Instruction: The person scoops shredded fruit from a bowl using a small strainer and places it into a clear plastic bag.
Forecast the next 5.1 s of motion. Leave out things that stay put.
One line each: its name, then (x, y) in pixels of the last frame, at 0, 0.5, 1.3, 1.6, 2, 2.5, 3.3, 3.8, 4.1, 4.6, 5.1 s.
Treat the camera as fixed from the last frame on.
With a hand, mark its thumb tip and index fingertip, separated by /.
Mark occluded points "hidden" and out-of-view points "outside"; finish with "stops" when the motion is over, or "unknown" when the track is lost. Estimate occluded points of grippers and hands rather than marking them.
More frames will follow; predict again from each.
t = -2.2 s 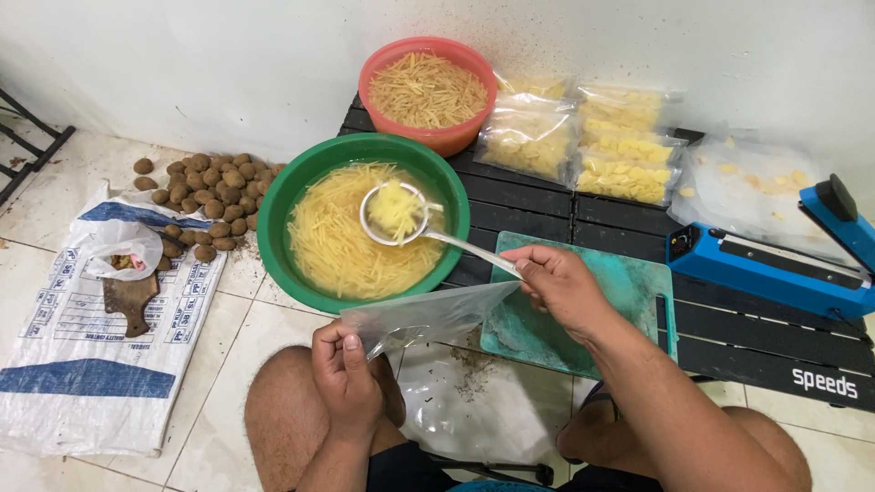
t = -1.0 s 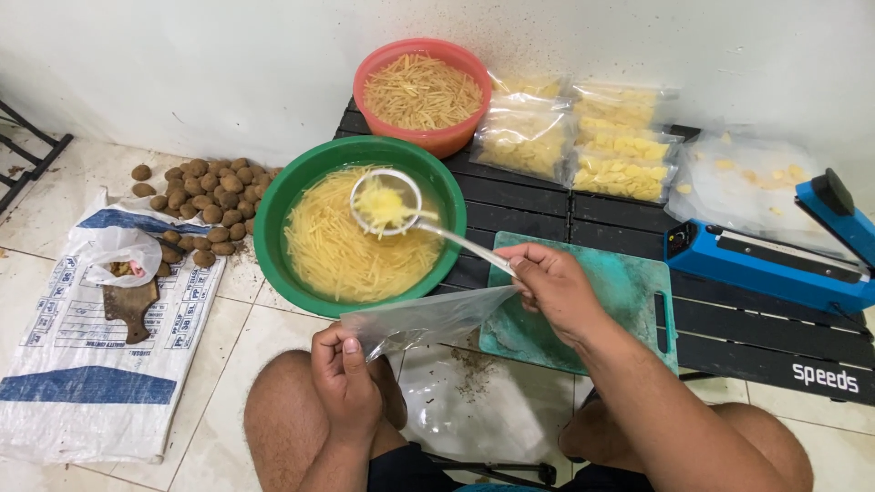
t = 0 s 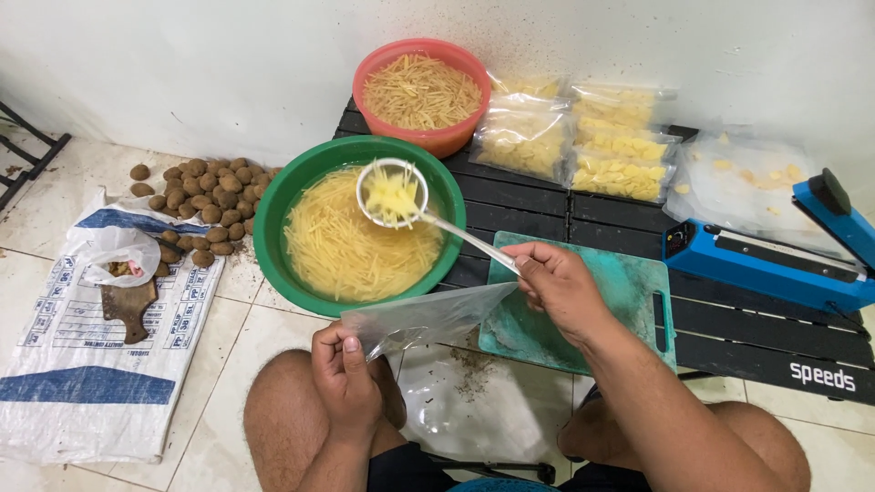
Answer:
small metal strainer: (420, 213) (430, 224) (421, 232) (430, 222) (429, 227) (433, 219) (426, 225) stops
left hand: (353, 343)/(358, 336) (353, 342)/(357, 335) (353, 342)/(358, 336) (351, 343)/(357, 335) (352, 342)/(358, 335) (353, 341)/(359, 335) (353, 342)/(358, 335) (352, 342)/(357, 335) (352, 342)/(357, 335) (352, 342)/(356, 334) (379, 335)/(368, 308)

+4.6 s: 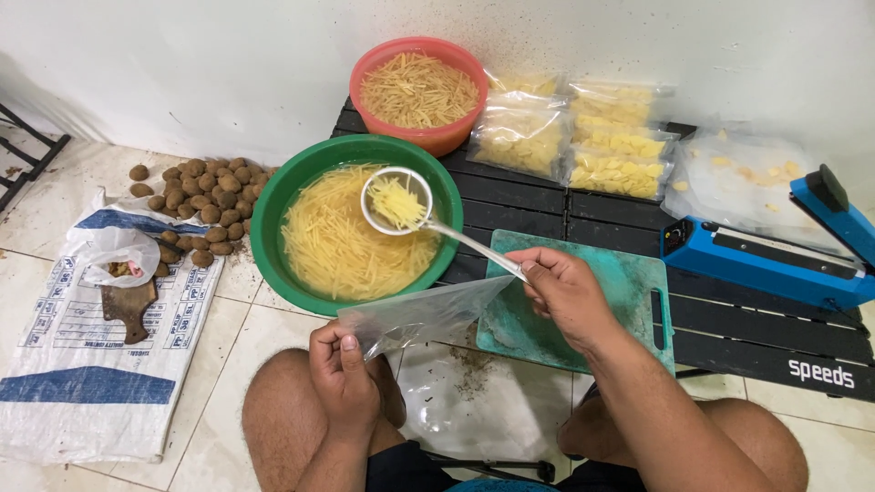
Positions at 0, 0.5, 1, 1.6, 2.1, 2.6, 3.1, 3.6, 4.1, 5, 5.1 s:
small metal strainer: (425, 221) (423, 226) (434, 217) (444, 197) (478, 231) (468, 254) (465, 297) (437, 285) (550, 180) (540, 233) (545, 223)
clear plastic bag: (417, 314) (417, 309) (409, 302) (400, 301) (404, 304) (418, 330) (416, 332) (416, 308) (492, 228) (499, 240) (494, 236)
left hand: (350, 342)/(354, 334) (378, 335)/(366, 307) (375, 322)/(368, 311) (372, 322)/(356, 316) (376, 321)/(359, 317) (377, 321)/(366, 311) (358, 314)/(370, 307) (346, 313)/(385, 304) (404, 220)/(442, 184) (447, 244)/(455, 227) (443, 241)/(452, 226)
right hand: (525, 268)/(506, 262) (524, 271)/(507, 265) (538, 263)/(519, 258) (573, 233)/(549, 232) (646, 242)/(613, 246) (641, 247)/(613, 250) (618, 281)/(592, 280) (636, 331)/(587, 290) (771, 244)/(751, 203) (715, 309)/(673, 274) (715, 303)/(679, 272)

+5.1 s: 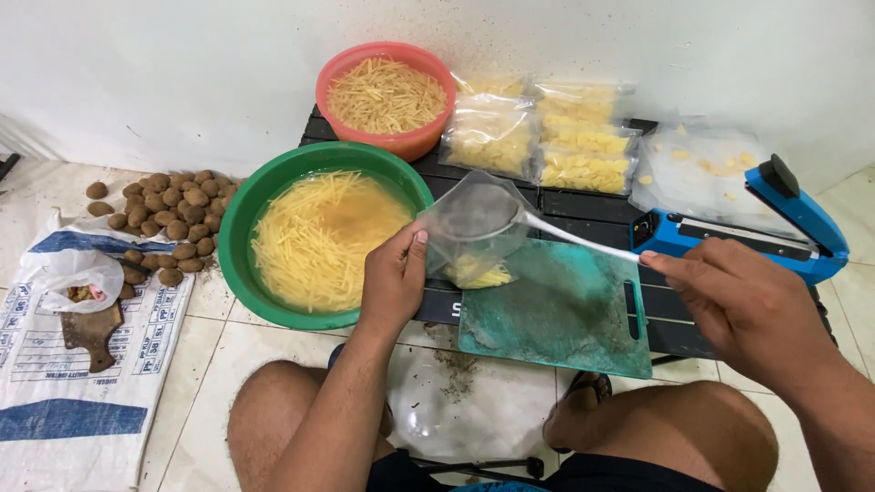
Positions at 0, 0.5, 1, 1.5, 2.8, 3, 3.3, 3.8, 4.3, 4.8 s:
small metal strainer: (521, 217) (516, 162) (371, 147) (377, 195) (384, 213) (387, 209) (391, 210) (392, 212) (393, 217) (397, 209)
left hand: (422, 240)/(430, 224) (416, 242)/(425, 227) (402, 242)/(418, 231) (398, 237)/(418, 229) (402, 240)/(423, 235) stops
right hand: (685, 286)/(650, 257) (676, 199)/(651, 199) (478, 164)/(461, 155) (456, 183)/(437, 194) (480, 195)/(465, 206) (486, 199)/(469, 208) (488, 204)/(471, 213) (490, 211)/(475, 220) (486, 216)/(474, 223) (495, 219)/(481, 224)

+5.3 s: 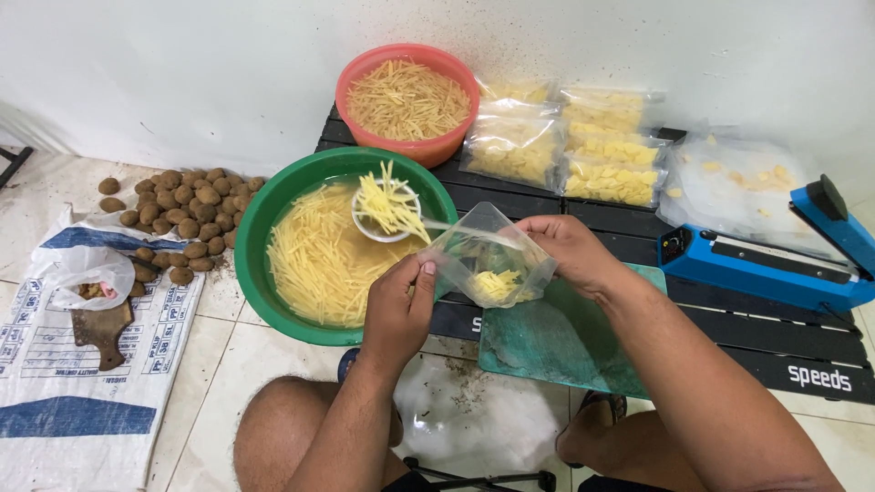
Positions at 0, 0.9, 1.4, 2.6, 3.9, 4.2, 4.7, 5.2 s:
small metal strainer: (418, 221) (423, 227) (430, 224) (438, 233) (426, 219) (428, 225) (428, 209) (431, 214)
right hand: (518, 235)/(504, 241) (523, 244)/(507, 247) (529, 257)/(512, 256) (537, 264)/(520, 261) (542, 248)/(520, 245) (540, 248)/(518, 246) (545, 241)/(523, 237) (545, 243)/(524, 238)

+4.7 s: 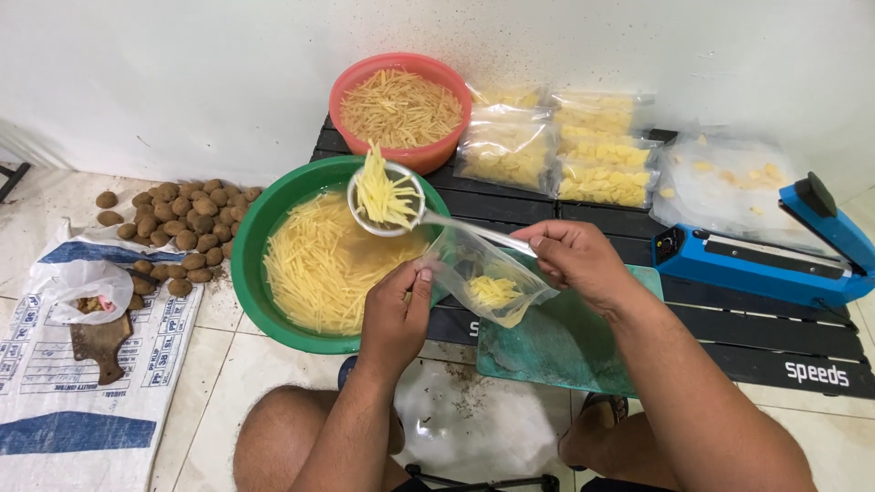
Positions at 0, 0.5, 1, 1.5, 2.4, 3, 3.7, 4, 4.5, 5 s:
small metal strainer: (421, 215) (425, 219) (425, 228) (423, 229) (422, 227) (424, 233) (421, 233) (420, 226) (419, 217) (422, 230)

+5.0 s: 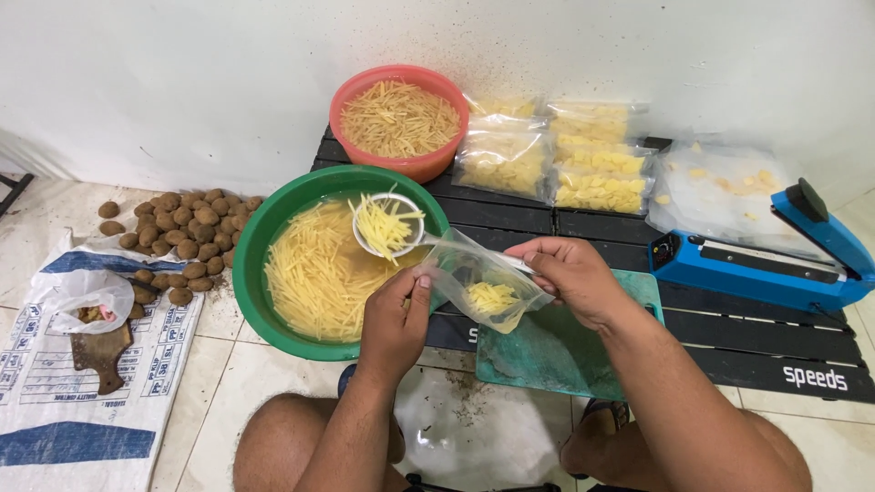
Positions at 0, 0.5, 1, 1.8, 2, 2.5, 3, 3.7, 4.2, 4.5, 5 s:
small metal strainer: (421, 236) (423, 239) (421, 237) (422, 234) (422, 231) (425, 218) (425, 227) (415, 240) (422, 234) stops

